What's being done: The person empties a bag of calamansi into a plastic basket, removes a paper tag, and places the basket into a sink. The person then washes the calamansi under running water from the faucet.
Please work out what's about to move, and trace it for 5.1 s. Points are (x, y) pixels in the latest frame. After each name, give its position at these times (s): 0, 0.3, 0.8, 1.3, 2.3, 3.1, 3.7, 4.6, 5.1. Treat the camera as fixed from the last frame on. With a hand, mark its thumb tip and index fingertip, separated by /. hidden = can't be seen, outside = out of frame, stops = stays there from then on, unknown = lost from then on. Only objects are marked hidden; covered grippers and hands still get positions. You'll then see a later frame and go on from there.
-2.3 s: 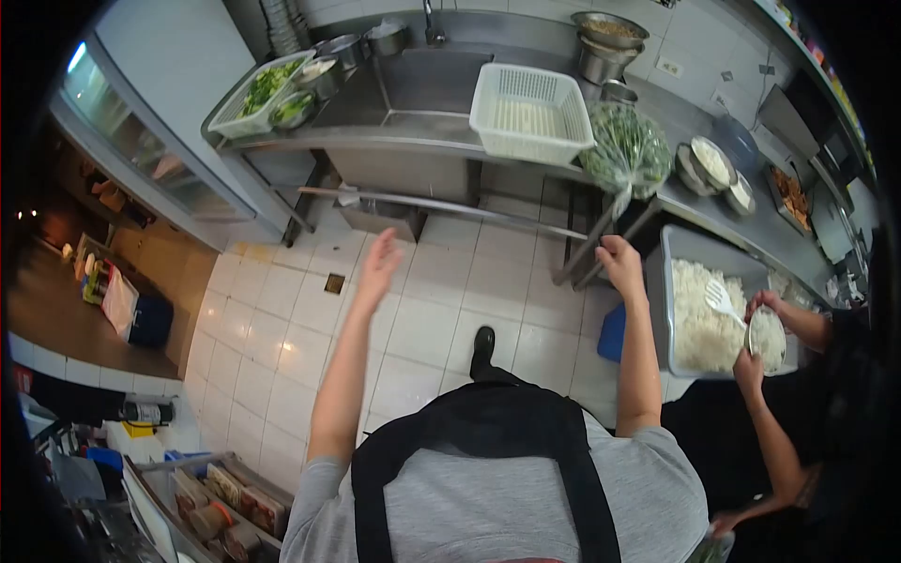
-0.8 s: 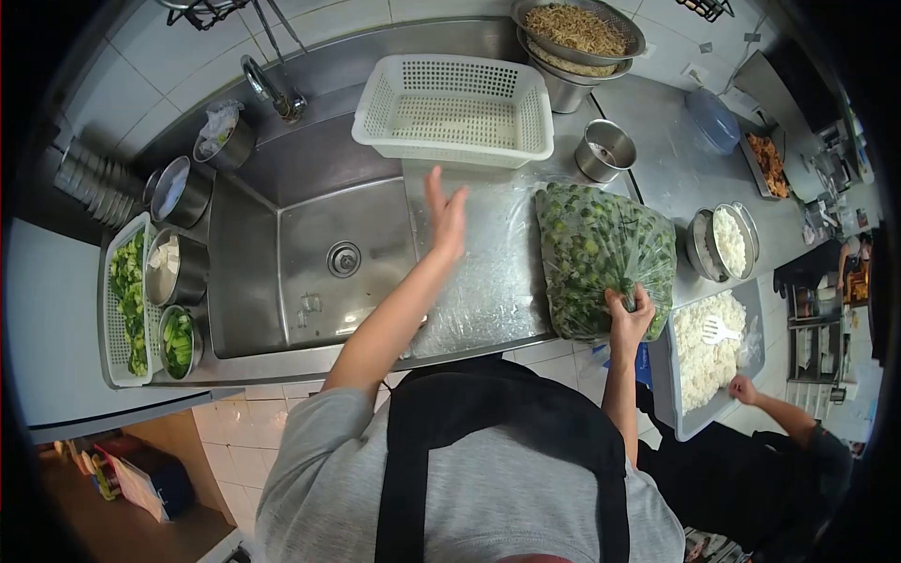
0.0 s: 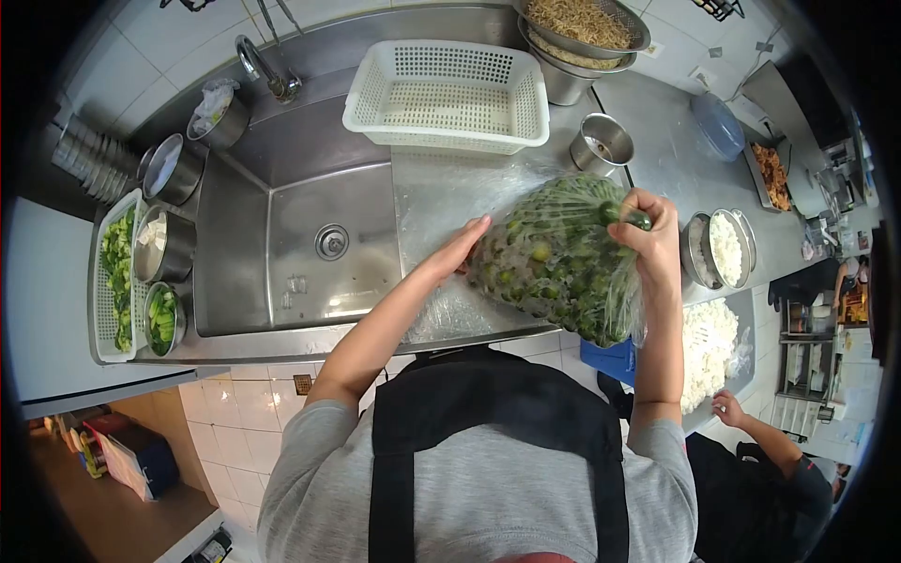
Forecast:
clear plastic calamansi bag: (560, 258) (543, 230) (568, 230) (573, 231) (550, 236) (550, 236) (556, 236) (562, 243) (547, 246)
small steel cup: (601, 145) (601, 145) (601, 145) (601, 145) (601, 145) (601, 145) (601, 145) (630, 108) hidden
left hand: (484, 219)/(488, 225) (483, 224)/(468, 188) (499, 233)/(502, 199) (526, 247)/(541, 218) (514, 273)/(527, 246) (540, 246)/(543, 232) (510, 235)/(537, 225) (510, 245)/(539, 230) (507, 248)/(535, 230)
right hand: (616, 231)/(629, 229) (620, 215)/(625, 209) (601, 267)/(627, 245) (555, 256)/(558, 251) (536, 265)/(537, 265) (554, 240)/(552, 241) (563, 264)/(560, 247) (688, 95)/(676, 96) unknown

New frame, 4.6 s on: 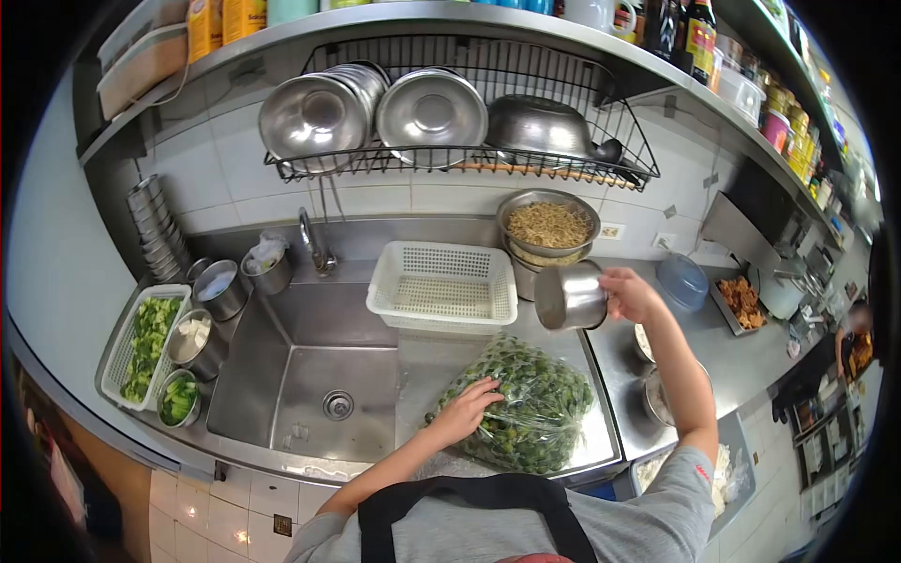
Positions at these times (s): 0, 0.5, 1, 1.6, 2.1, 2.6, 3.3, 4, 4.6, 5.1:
green calamansi fruit: hidden hidden hidden hidden hidden hidden (469, 382) (476, 397) (493, 412) hidden
yellowish calamansi fruit: hidden hidden hidden hidden hidden hidden (549, 413) (523, 416) (510, 421) hidden
left hand: (479, 407)/(500, 396) (477, 410)/(497, 396) (483, 400)/(494, 388) (503, 374)/(503, 373) (497, 365)/(497, 361) (473, 397)/(482, 385) (465, 383)/(469, 383) (473, 400)/(479, 388) (492, 422)/(493, 405) (494, 409)/(495, 389)
right hand: (602, 274)/(597, 276) outside (498, 230)/(501, 229) (499, 428)/(499, 425) (496, 438)/(495, 434) (496, 406)/(506, 405) (554, 412)/(546, 411) (522, 424)/(526, 410) (522, 422)/(520, 412) (599, 419)/(609, 411)

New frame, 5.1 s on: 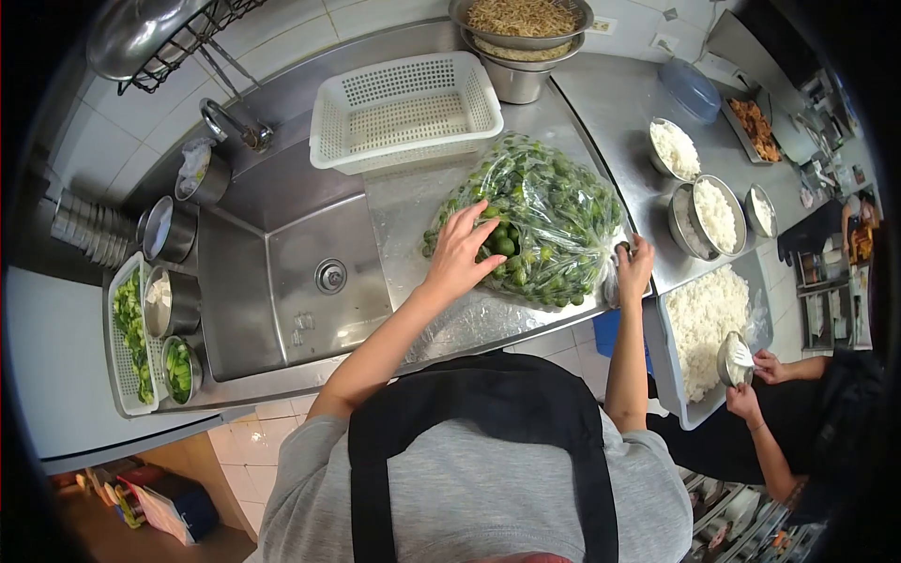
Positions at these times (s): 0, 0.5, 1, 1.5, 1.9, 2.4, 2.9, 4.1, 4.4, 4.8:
white perforated plastic basket: (405, 111) (405, 111) (405, 111) (405, 111) (405, 111) (383, 111) (403, 181) (398, 189) stops
clear plastic calamansi bag: (532, 221) (528, 217) (523, 223) (522, 245) (515, 200) (398, 78) (414, 122) (466, 132) (476, 129) (463, 152)
white paper tag with writing: hidden hidden hidden hidden hidden hidden hidden (489, 102) (500, 112) (498, 127)
left hand: (499, 253)/(496, 226) (473, 218)/(460, 188) (455, 194)/(444, 187) (469, 236)/(456, 212) (418, 160)/(445, 174) (333, 106)/(309, 93) (389, 246)/(355, 226) (390, 144)/(392, 147) (382, 151)/(385, 152) (381, 150)/(384, 148)
right hand: (625, 247)/(636, 237) (559, 233)/(565, 222) (591, 251)/(613, 244) (620, 227)/(624, 227) (654, 138)/(635, 115) (422, 9)/(435, 7) (438, 56)/(446, 48) (382, 173)/(373, 166) (394, 146)/(398, 147) (451, 194)/(456, 195)

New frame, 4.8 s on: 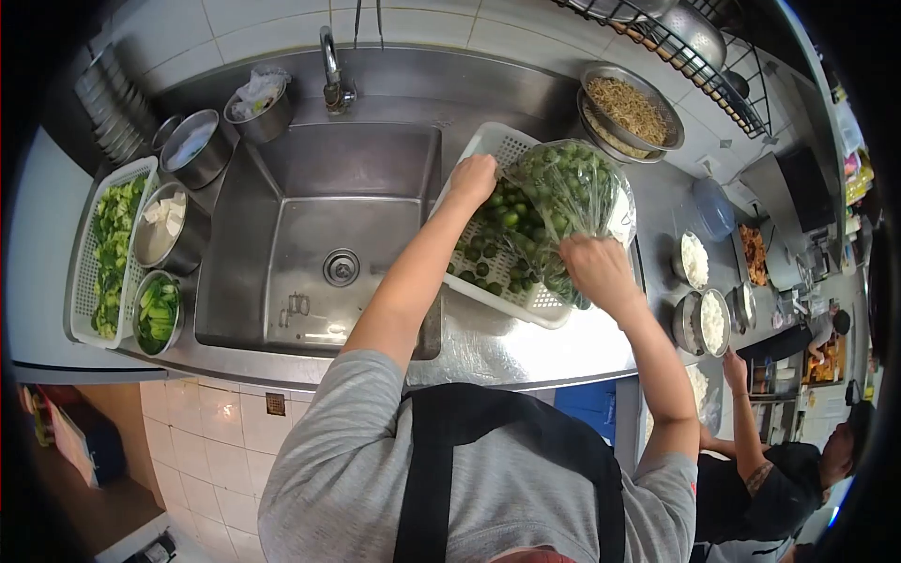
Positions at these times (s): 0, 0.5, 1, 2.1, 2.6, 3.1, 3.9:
white paper tag with writing: (621, 215) (617, 223) (613, 221) (598, 219) (572, 230) (570, 266) (552, 271)
left hand: (485, 176)/(488, 175) (512, 169)/(510, 164) (488, 148)/(486, 151) (576, 261)/(570, 238) (544, 247)/(547, 225) (542, 242)/(546, 230) (477, 243)/(476, 216)
right hand: (572, 254)/(575, 256) (525, 202)/(542, 190) (557, 230)/(561, 236) (609, 145)/(603, 147) (588, 137)/(583, 141) (642, 128)/(640, 143) (612, 187)/(612, 176)

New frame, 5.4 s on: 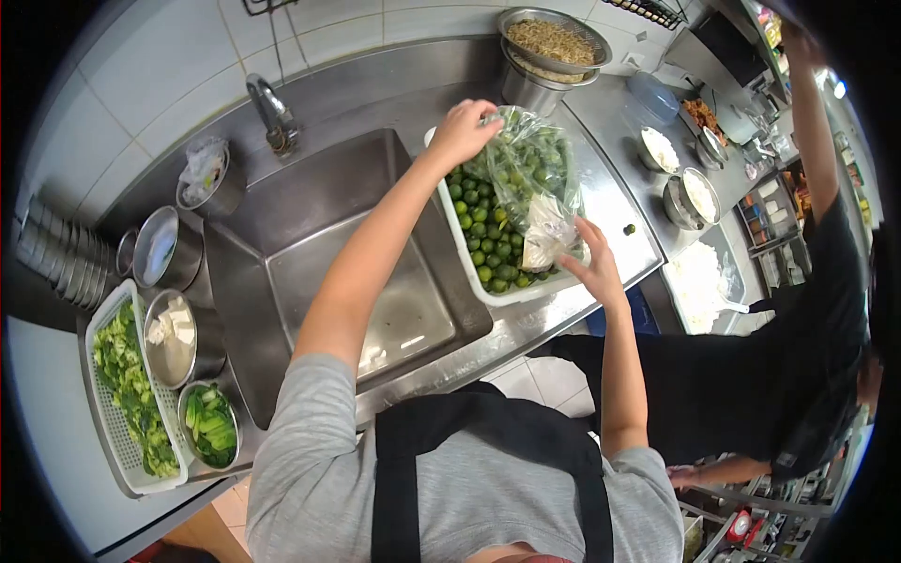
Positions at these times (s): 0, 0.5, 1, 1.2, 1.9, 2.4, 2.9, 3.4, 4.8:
white paper tag with writing: (545, 234) (543, 234) (548, 206) (543, 213) (556, 217) (557, 224) (560, 240) (553, 241) (552, 221)
left hand: (501, 123)/(490, 114) (541, 131)/(534, 122) (529, 99)/(527, 99) (513, 67)/(506, 74) (551, 93)/(538, 107) (545, 86)/(537, 104) (482, 97)/(480, 116) (537, 121)/(530, 119) (459, 110)/(452, 113)
right hand: (568, 255)/(579, 222) (582, 259)/(588, 250) (613, 219)/(612, 210) (589, 232)/(583, 219) (609, 208)/(606, 210) (603, 215)/(599, 220) (594, 239)/(595, 238) (557, 272)/(563, 269) (630, 202)/(623, 204)

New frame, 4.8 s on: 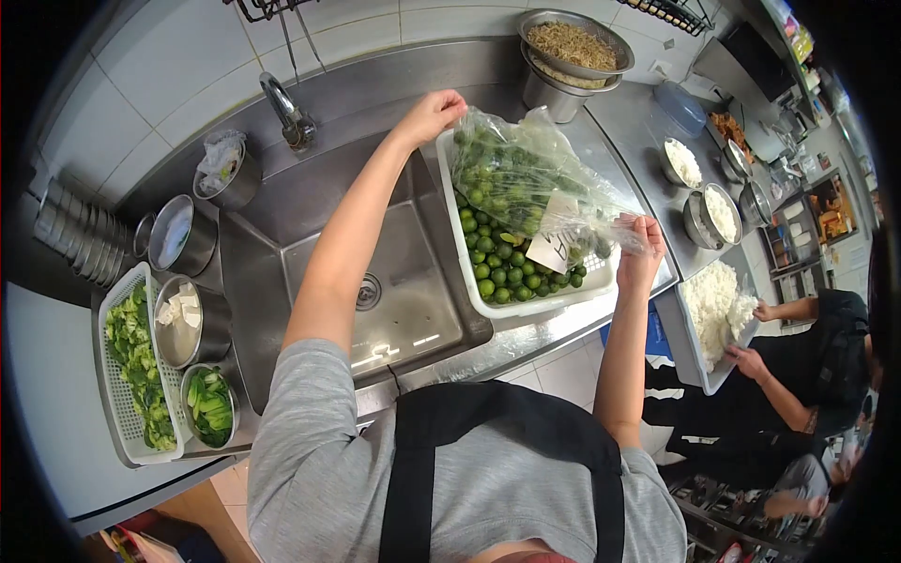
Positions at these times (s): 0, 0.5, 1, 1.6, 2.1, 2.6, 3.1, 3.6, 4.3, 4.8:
clear plastic calamansi bag: (535, 183) (542, 186) (534, 172) (531, 176) (547, 158) (545, 162) (557, 174) (553, 164) (551, 158) (470, 100)
left hand: (468, 114)/(462, 116) (523, 106)/(520, 113) (501, 77)/(505, 74) (516, 129)/(520, 131) (531, 85)/(533, 89) (490, 85)/(509, 105) (523, 191)/(524, 182) (494, 120)/(515, 119) (482, 132)/(496, 128) (471, 116)/(453, 91)
right hand: (641, 217)/(634, 219) (603, 163)/(602, 162) (569, 127)/(568, 129) (606, 255)/(607, 197) (601, 173)/(591, 170) (608, 173)/(598, 177) (620, 172)/(607, 176) (619, 168)/(601, 175) (623, 143)/(618, 154) (563, 181)/(563, 167)

